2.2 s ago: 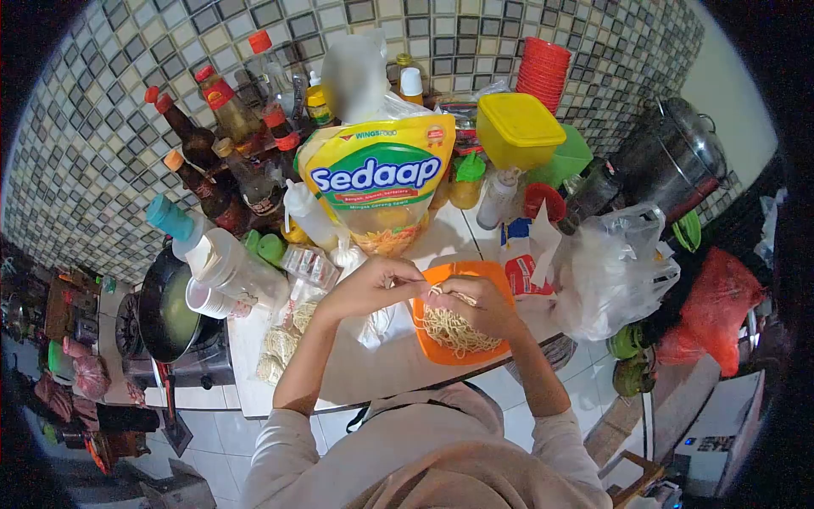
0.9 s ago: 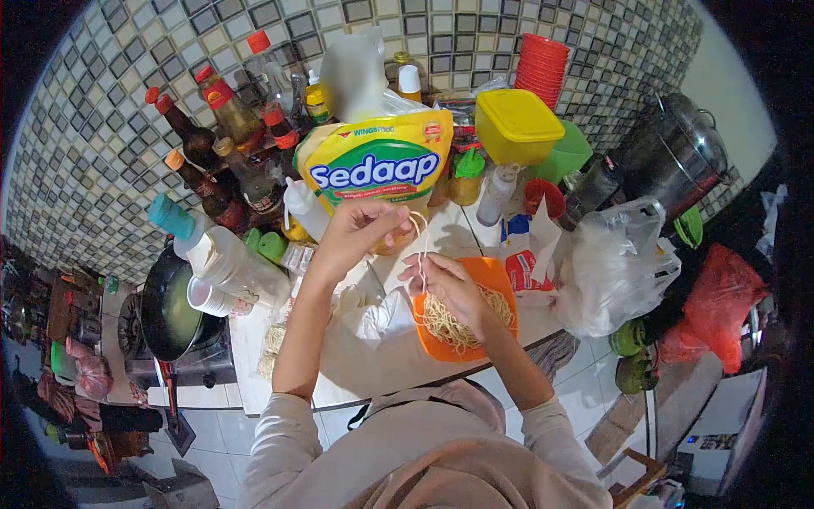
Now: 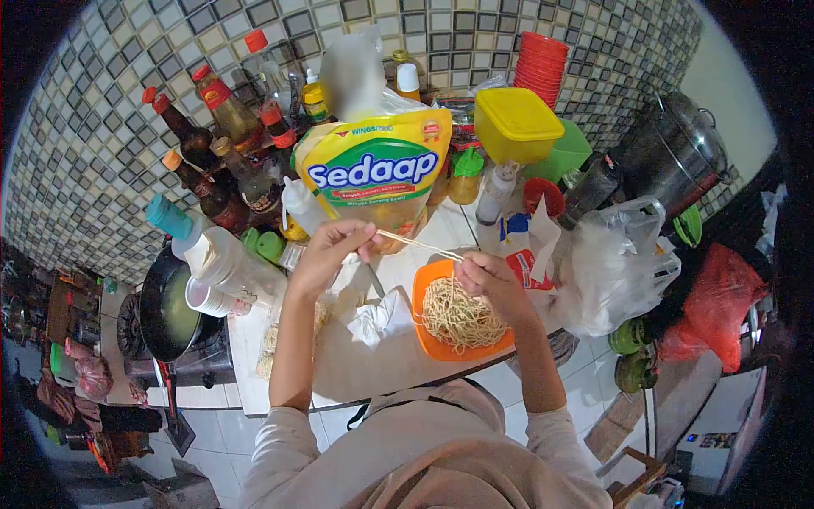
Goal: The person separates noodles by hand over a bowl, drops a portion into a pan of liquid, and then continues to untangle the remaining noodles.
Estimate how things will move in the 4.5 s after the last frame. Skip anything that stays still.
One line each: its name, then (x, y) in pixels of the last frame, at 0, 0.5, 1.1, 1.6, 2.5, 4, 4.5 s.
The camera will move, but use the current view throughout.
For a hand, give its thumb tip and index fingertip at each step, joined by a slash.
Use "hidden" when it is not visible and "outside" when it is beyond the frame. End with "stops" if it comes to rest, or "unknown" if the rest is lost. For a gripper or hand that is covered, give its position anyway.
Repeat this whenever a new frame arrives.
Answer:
small bunch of pale yellow noodle strands: (417, 244) (431, 276) (443, 286) (442, 287) (437, 284) (418, 270) (426, 275)
left hand: (373, 229)/(379, 242) (395, 276)/(399, 272) (429, 283)/(428, 279) (428, 295)/(439, 296) (435, 293)/(439, 281) (417, 264)/(421, 261) (424, 281)/(430, 277)
right hand: (466, 259)/(458, 275) (477, 289)/(474, 289) (442, 295)/(443, 291) (453, 289)/(451, 280) (441, 286)/(438, 277) (430, 296)/(429, 283) (445, 294)/(433, 283)

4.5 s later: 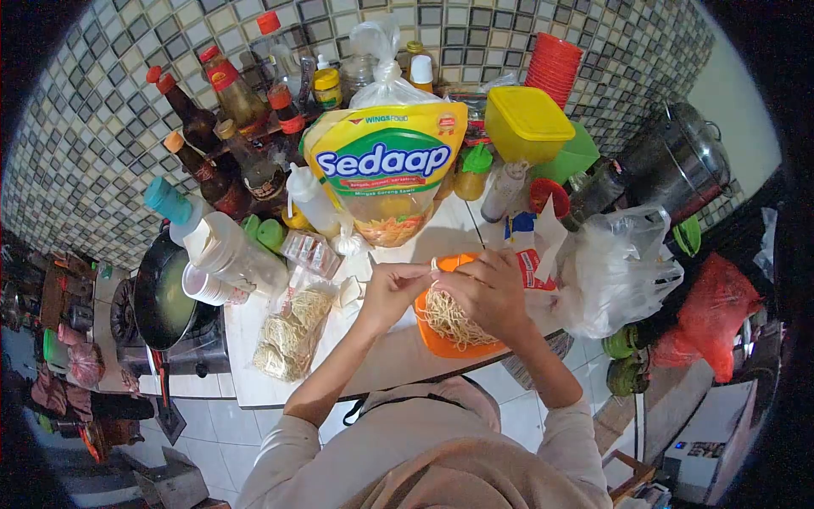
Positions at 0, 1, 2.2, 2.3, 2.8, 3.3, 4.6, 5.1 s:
small bunch of pale yellow noodle strands: (435, 270) (442, 292) (450, 296) (448, 295) (450, 291) (447, 294) (428, 267) (429, 265)
left hand: (432, 276)/(437, 272) (434, 283)/(450, 293) (445, 304)/(454, 302) (443, 304)/(450, 297) (443, 297)/(445, 285) (444, 307)/(453, 306) (433, 277)/(442, 269) (430, 269)/(443, 265)
right hand: (453, 290)/(443, 278) (458, 294)/(446, 281) (463, 301)/(456, 290) (461, 296)/(455, 287) (461, 288)/(460, 287) (460, 296)/(457, 294) (446, 288)/(441, 267) (446, 289)/(444, 265)

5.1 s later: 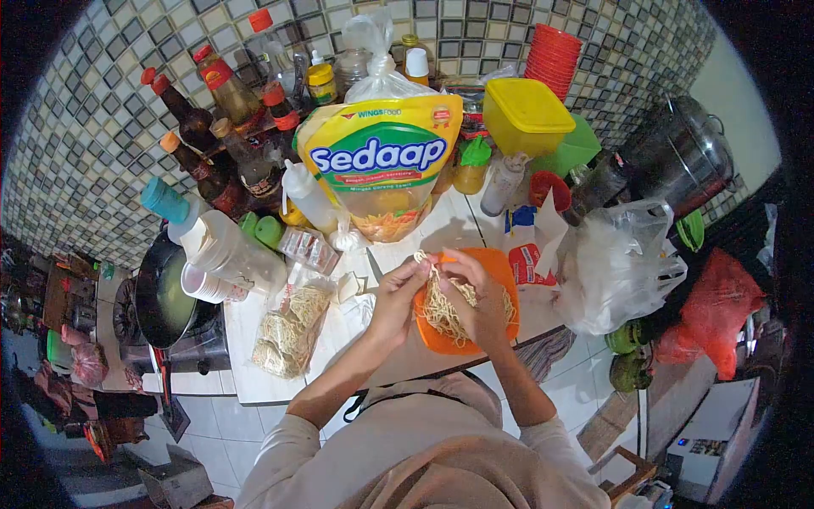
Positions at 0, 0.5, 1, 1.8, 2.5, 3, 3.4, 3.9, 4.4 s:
small bunch of pale yellow noodle strands: (425, 261) (425, 262) (427, 264) (444, 305) (452, 307) (454, 303) (452, 291) (442, 280) (444, 279)
left hand: (426, 265)/(439, 261) (427, 266)/(439, 260) (430, 268)/(438, 261) (443, 310)/(457, 304) (451, 315)/(461, 308) (453, 311)/(453, 292) (445, 297)/(444, 284) (437, 282)/(440, 271) (432, 285)/(440, 281)
right hand: (442, 285)/(440, 261) (439, 286)/(444, 276) (445, 289)/(447, 281) (450, 303)/(445, 295) (453, 301)/(454, 291) (465, 291)/(462, 283) (463, 299)/(462, 291) (458, 305)/(450, 287) (463, 299)/(453, 283)

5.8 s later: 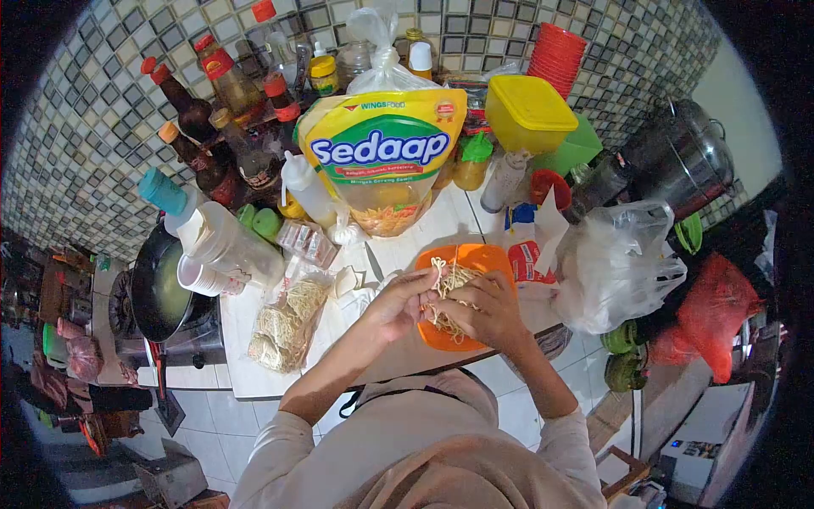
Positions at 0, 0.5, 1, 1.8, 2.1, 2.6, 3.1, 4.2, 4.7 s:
small bunch of pale yellow noodle strands: (439, 271) (443, 275) (462, 282) (449, 281) (451, 281) (450, 285) (452, 298) (459, 290) (457, 290)
left hand: (432, 273)/(443, 272) (434, 278)/(441, 275) (448, 294)/(453, 282) (441, 290)/(447, 272) (442, 293)/(450, 279) (439, 292)/(451, 284) (438, 307)/(450, 293) (446, 292)/(446, 284) (446, 298)/(451, 279)
right hand: (449, 318)/(437, 306) (457, 303)/(457, 292) (469, 279)/(470, 275) (449, 301)/(450, 289) (452, 301)/(453, 289) (458, 304)/(458, 291) (464, 304)/(466, 292) (460, 303)/(458, 280) (463, 290)/(461, 283)

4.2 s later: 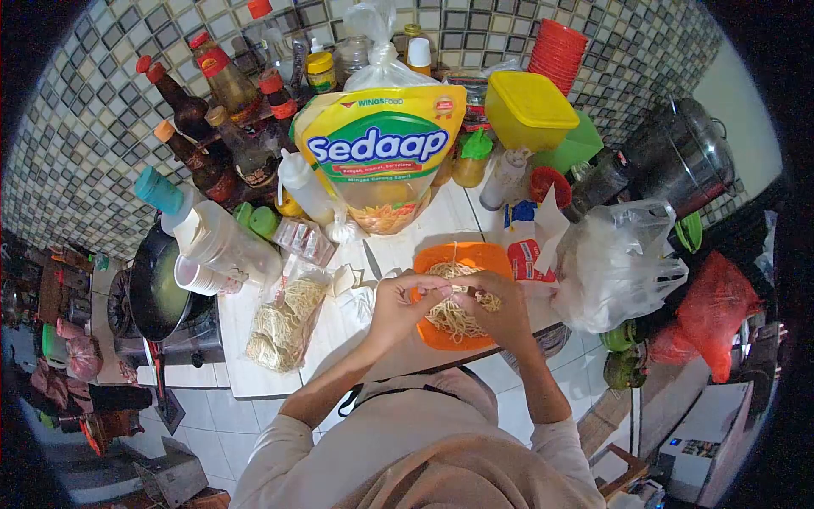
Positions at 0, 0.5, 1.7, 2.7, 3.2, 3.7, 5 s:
small bunch of pale yellow noodle strands: (458, 290) (456, 290) (400, 298) (146, 298) hidden hidden hidden
left hand: (445, 292)/(445, 284) (445, 297)/(449, 279) (392, 291)/(403, 282) (140, 299)/(146, 295) (145, 292)/(147, 287) (139, 307)/(146, 304) (457, 288)/(457, 269)
right hand: (459, 303)/(456, 280) (462, 290)/(460, 282) (458, 303)/(459, 284) (348, 277)/(354, 260) (313, 292)/(319, 275) (363, 296)/(377, 279) (480, 331)/(476, 319)

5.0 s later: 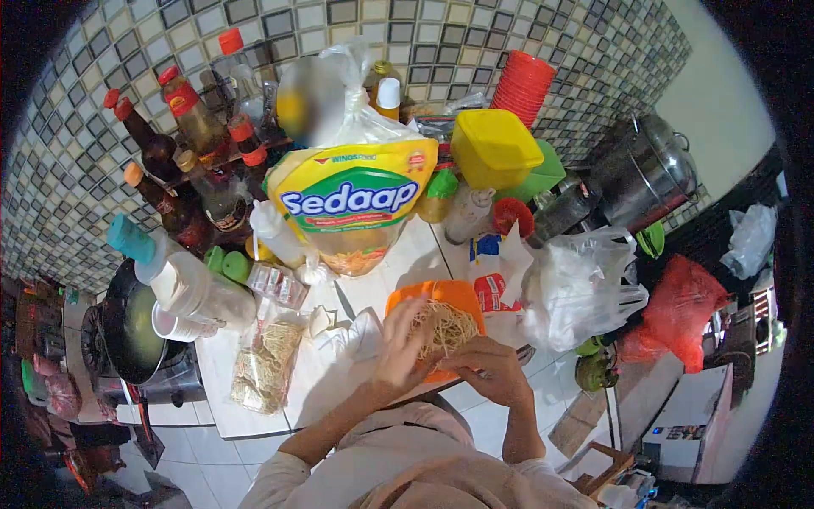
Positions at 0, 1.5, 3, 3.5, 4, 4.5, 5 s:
small bunch of pale yellow noodle strands: hidden hidden (452, 287) (444, 251) (453, 288) (473, 266) (440, 296)
left hand: (432, 334)/(431, 316) (411, 296)/(412, 285) (440, 286)/(450, 298) (430, 248)/(446, 267) (440, 279)/(447, 283) (452, 289)/(456, 296) (433, 287)/(443, 289)
right hand: (455, 369)/(452, 360) (449, 328)/(449, 312) (450, 321)/(445, 316) (440, 334)/(439, 331) (468, 312)/(460, 319) (497, 289)/(489, 279) (469, 309)/(462, 293)

